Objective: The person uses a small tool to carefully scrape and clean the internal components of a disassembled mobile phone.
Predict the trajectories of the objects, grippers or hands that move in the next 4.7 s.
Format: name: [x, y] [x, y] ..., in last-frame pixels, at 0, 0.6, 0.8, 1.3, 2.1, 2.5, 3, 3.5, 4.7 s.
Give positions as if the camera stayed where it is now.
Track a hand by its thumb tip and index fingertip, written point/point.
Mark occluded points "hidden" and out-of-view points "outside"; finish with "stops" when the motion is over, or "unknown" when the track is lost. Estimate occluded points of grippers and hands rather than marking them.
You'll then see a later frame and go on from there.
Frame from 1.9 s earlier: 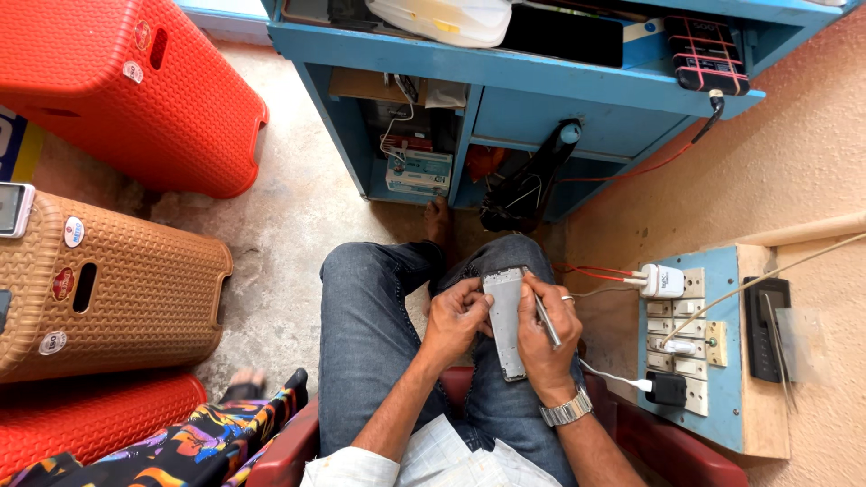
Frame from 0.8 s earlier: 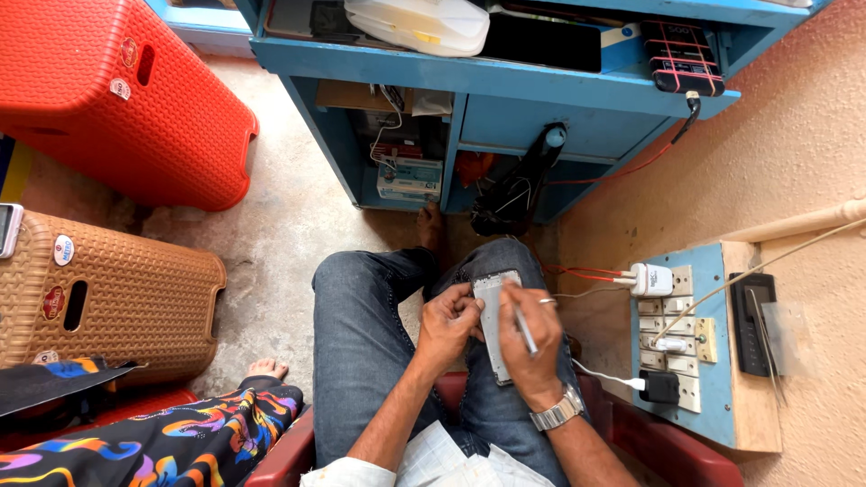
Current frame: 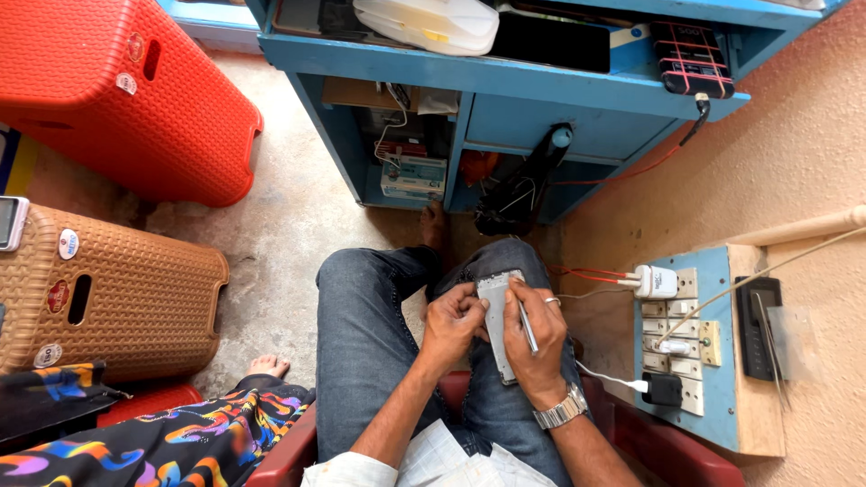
silver disassembled phone frame: [510, 326] [510, 328] [499, 339] stops
slim metal scraping tool: [524, 319] [541, 315] [543, 321] [533, 321] stops

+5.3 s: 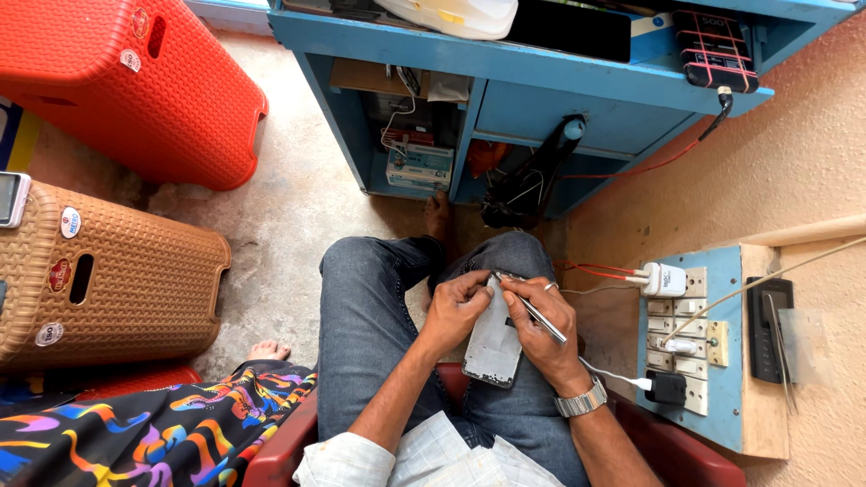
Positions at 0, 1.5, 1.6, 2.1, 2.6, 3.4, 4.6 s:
silver disassembled phone frame: [497, 331] [517, 310] stops
right hand: [505, 294]/[507, 280] [500, 288]/[501, 270] [498, 289]/[499, 272] [507, 286]/[508, 267] [516, 281]/[519, 265] [516, 281]/[519, 262] [509, 286]/[511, 265]

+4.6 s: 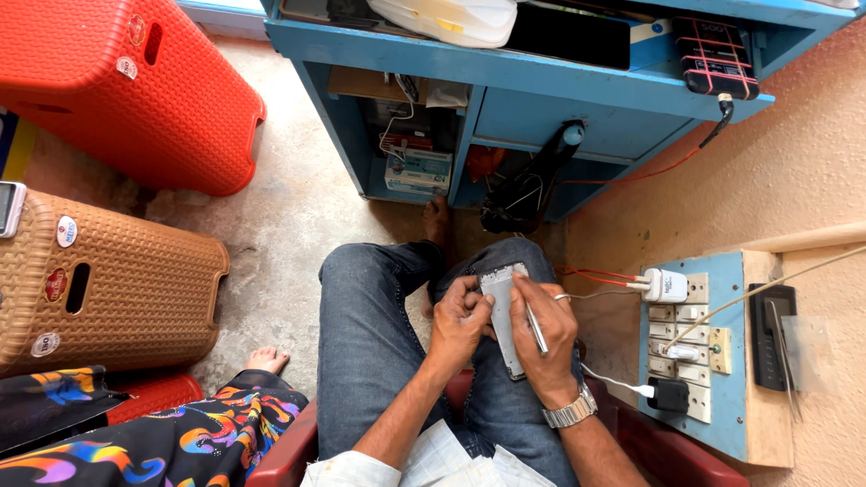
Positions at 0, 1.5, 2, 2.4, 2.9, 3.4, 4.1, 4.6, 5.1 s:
slim metal scraping tool: [532, 319] [539, 317] [547, 318] [547, 314] [551, 315] [553, 320] [536, 321] stops
right hand: [510, 296]/[511, 275] [519, 291]/[523, 274] [526, 290]/[529, 273] [527, 285]/[531, 270] [529, 287]/[534, 271] [524, 296]/[529, 280] [516, 300]/[519, 281] stops

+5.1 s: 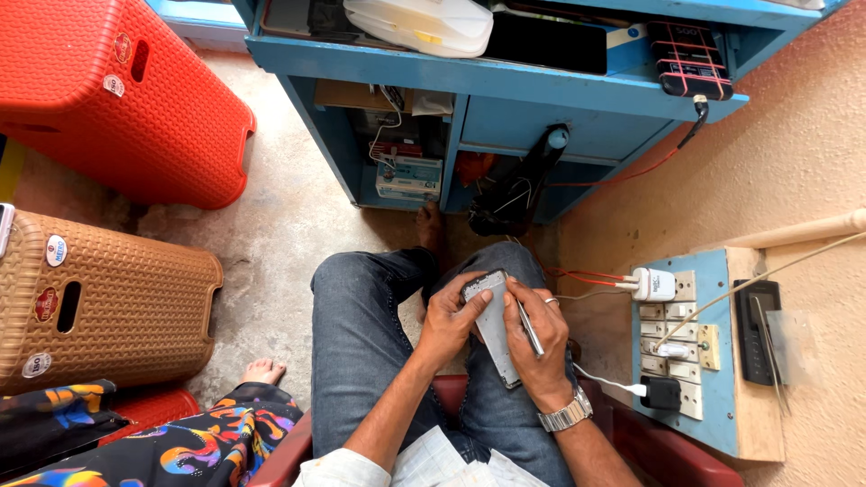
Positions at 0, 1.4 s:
silver disassembled phone frame: [505, 329] [480, 314]
left hand: [489, 294]/[491, 277] [456, 281]/[456, 275]

